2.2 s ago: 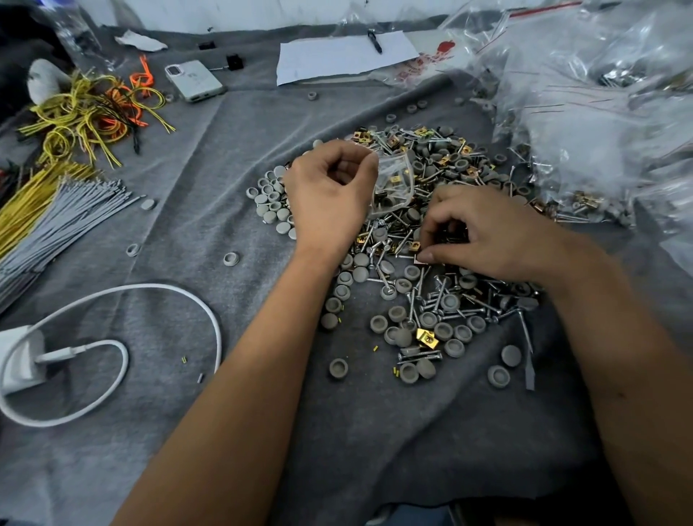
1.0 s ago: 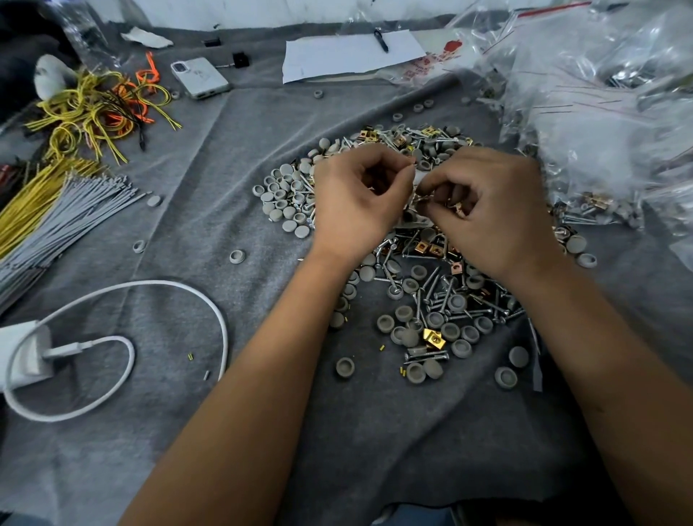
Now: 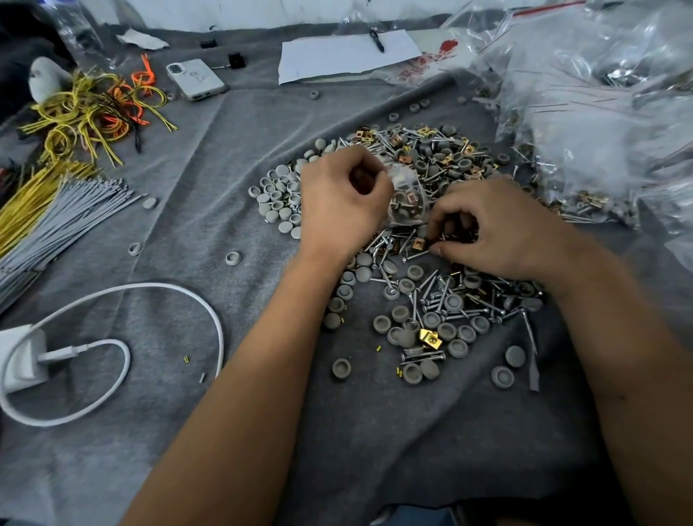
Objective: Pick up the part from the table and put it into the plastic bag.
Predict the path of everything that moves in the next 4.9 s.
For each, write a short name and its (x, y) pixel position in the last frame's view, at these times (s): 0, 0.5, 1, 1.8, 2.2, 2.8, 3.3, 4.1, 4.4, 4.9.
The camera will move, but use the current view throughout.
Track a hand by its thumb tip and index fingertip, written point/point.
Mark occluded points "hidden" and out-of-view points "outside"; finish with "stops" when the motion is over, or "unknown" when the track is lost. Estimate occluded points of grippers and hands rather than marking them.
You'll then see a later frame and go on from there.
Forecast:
clear zip bag of parts: (404, 195) (398, 189) (413, 190) stops
left hand: (377, 177)/(383, 184) (368, 174)/(375, 180) (393, 178)/(399, 186) (392, 175)/(398, 180) (393, 178)/(400, 181) (393, 176)/(399, 180) stops
right hand: (429, 253)/(427, 241) (453, 277)/(445, 264) (447, 191)/(445, 190) (454, 227)/(457, 217) (454, 250)/(459, 247) (476, 193)/(476, 191) (456, 228)/(442, 208) (465, 175)/(459, 174) (463, 189)/(453, 186) (453, 183)/(460, 187)

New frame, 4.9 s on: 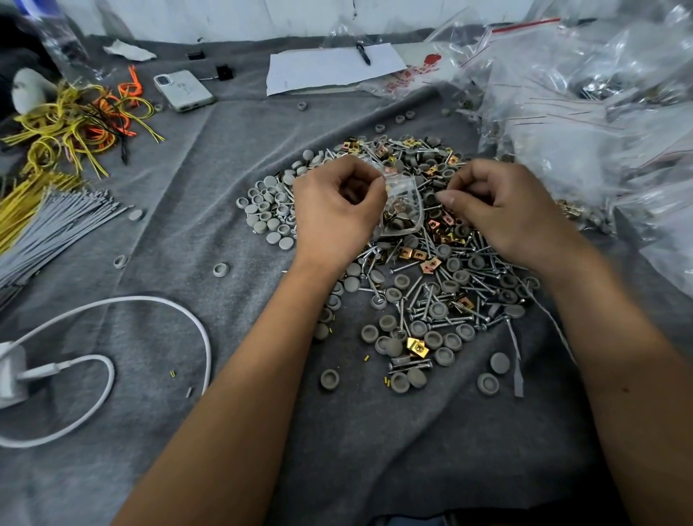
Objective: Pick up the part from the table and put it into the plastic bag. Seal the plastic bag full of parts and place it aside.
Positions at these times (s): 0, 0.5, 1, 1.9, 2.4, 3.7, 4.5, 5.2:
left hand: (375, 183)/(381, 189) (374, 184)/(380, 188) (373, 185)/(379, 190) (379, 183)/(385, 188) (379, 182)/(384, 187) (373, 203)/(379, 197) (371, 209)/(381, 199) (378, 201)/(383, 195)
right hand: (437, 194)/(444, 198) (425, 220)/(445, 215) (439, 212)/(426, 202) (444, 182)/(446, 163) (422, 227)/(420, 208) (416, 205)/(418, 192) (413, 211)/(424, 181) (418, 204)/(423, 176)

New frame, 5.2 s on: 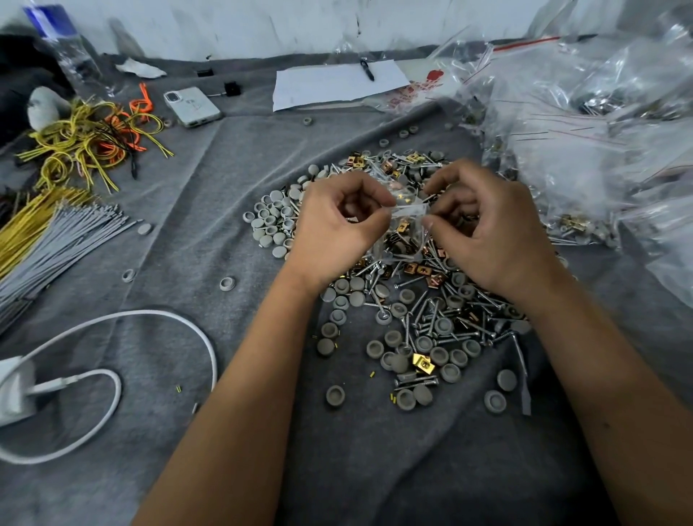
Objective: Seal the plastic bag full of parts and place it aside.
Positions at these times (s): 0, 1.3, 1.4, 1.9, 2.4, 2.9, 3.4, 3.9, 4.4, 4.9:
clear zip bag of parts: (403, 222) (401, 175) (402, 181) (402, 182) (414, 202) (407, 205) (403, 221) (406, 215) (419, 214) (418, 214)
left hand: (383, 216)/(389, 211) (302, 142)/(376, 157) (307, 140)/(387, 160) (363, 177)/(381, 175) (378, 196)/(390, 205) (369, 188)/(389, 199) (381, 180)/(388, 191) (372, 178)/(375, 180) (378, 192)/(377, 199) (382, 192)/(374, 200)
right hand: (423, 219)/(428, 192) (434, 102)/(433, 108) (435, 108)/(432, 114) (438, 113)/(429, 124) (450, 142)/(440, 152) (427, 200)/(430, 188) (419, 188)/(414, 194) (421, 178)/(422, 174) (445, 162)/(443, 170) (439, 167)/(433, 173)

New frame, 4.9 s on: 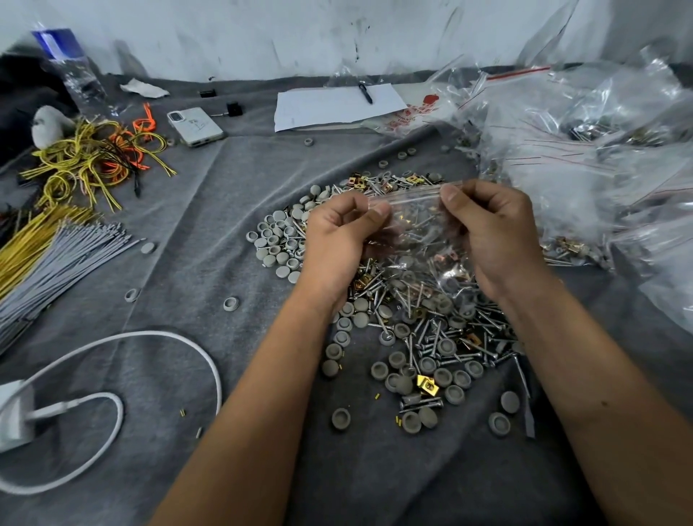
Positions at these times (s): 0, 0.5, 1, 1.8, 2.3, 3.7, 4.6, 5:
clear zip bag of parts: (420, 236) (420, 243) (426, 255) (422, 249) (423, 240) hidden hidden hidden
left hand: (385, 215)/(378, 223) (397, 218)/(398, 218) (404, 223)/(402, 224) (395, 218)/(394, 224) (375, 209)/(383, 215) (584, 213)/(562, 176) (675, 241)/(659, 215) (578, 173)/(580, 179)
right hand: (440, 192)/(434, 198) (423, 201)/(419, 209) (410, 213)/(411, 210) (422, 204)/(418, 210) (444, 194)/(435, 203) (626, 194)/(637, 199) outside outside

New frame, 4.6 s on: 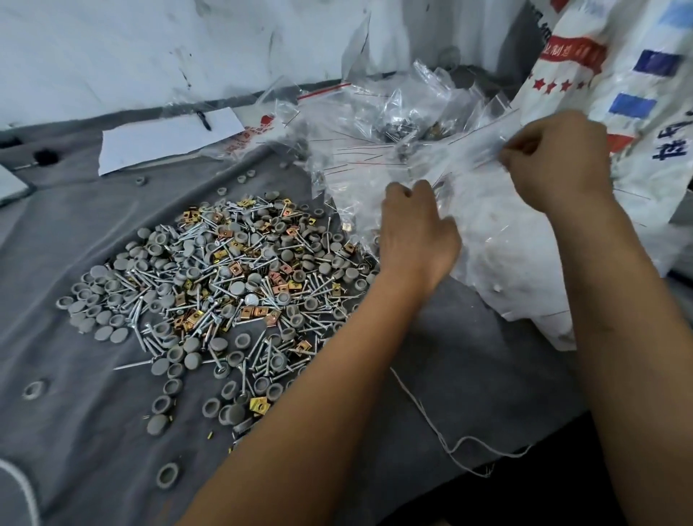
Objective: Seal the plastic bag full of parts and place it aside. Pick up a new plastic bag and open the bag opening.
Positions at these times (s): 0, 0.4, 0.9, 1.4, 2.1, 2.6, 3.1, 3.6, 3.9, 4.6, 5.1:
clear zip bag with red stripe: (476, 168) (441, 146) (231, 182) (173, 246) (176, 242) (172, 234) (161, 239) (140, 237) (187, 239) (113, 274) (147, 268)
gray plastic cap: hidden hidden hidden hidden hidden hidden hidden hidden hidden (191, 361) (192, 295)
left hand: (441, 219)/(429, 200) (359, 178)/(367, 182) (187, 166)/(189, 170) (128, 292)/(152, 255) (181, 256)/(190, 273) (206, 249)/(194, 262) (192, 252)/(182, 267) (185, 252)/(179, 278) (190, 269)/(169, 272) (80, 297)/(85, 277) (143, 280)/(136, 287)
right hand: (502, 151)/(504, 147) (474, 118)/(465, 118) (288, 177)/(298, 187) (194, 235)/(188, 251) (194, 257)/(225, 280) (214, 266)/(216, 271) (203, 247)/(219, 257) (199, 251)/(213, 257) (236, 235)/(236, 247) (183, 379)/(174, 345) (185, 301)/(180, 287)

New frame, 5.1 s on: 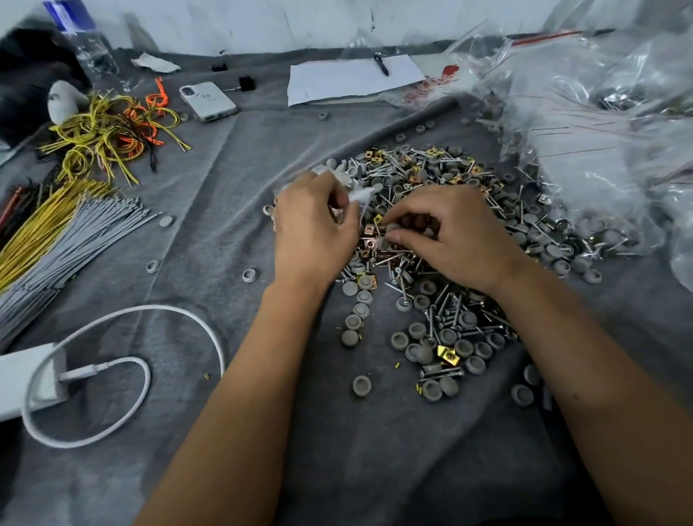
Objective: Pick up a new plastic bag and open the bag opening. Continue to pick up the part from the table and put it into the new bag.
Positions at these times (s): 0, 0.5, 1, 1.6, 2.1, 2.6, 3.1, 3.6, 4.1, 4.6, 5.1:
clear zip bag with red stripe: (355, 193) (371, 207) (374, 204) (368, 202) (369, 189) (377, 200) (364, 199) (363, 199) (371, 189) (370, 199) (361, 203)
gray plastic cap: (393, 229) (395, 204) hidden hidden hidden hidden hidden hidden hidden hidden hidden
gray plastic cap: hidden hidden hidden (388, 248) (387, 212) hidden hidden hidden hidden hidden hidden
left hand: (348, 203)/(342, 209) (361, 191)/(360, 208) (365, 192)/(359, 200) (358, 191)/(351, 203) (374, 195)/(366, 203) (368, 191)/(362, 205) (346, 185)/(346, 200) (344, 185)/(343, 200) (369, 199)/(367, 209) (359, 188)/(358, 204) (346, 185)/(346, 201)
right hand: (386, 233)/(384, 218) (392, 209)/(390, 200) (394, 212)/(395, 195) (383, 254)/(386, 237) (395, 214)/(390, 204) (398, 210)/(400, 197) (345, 318)/(346, 288) (355, 300)/(361, 285) (388, 220)/(382, 197) (383, 222)/(393, 213) (363, 396)/(342, 373)

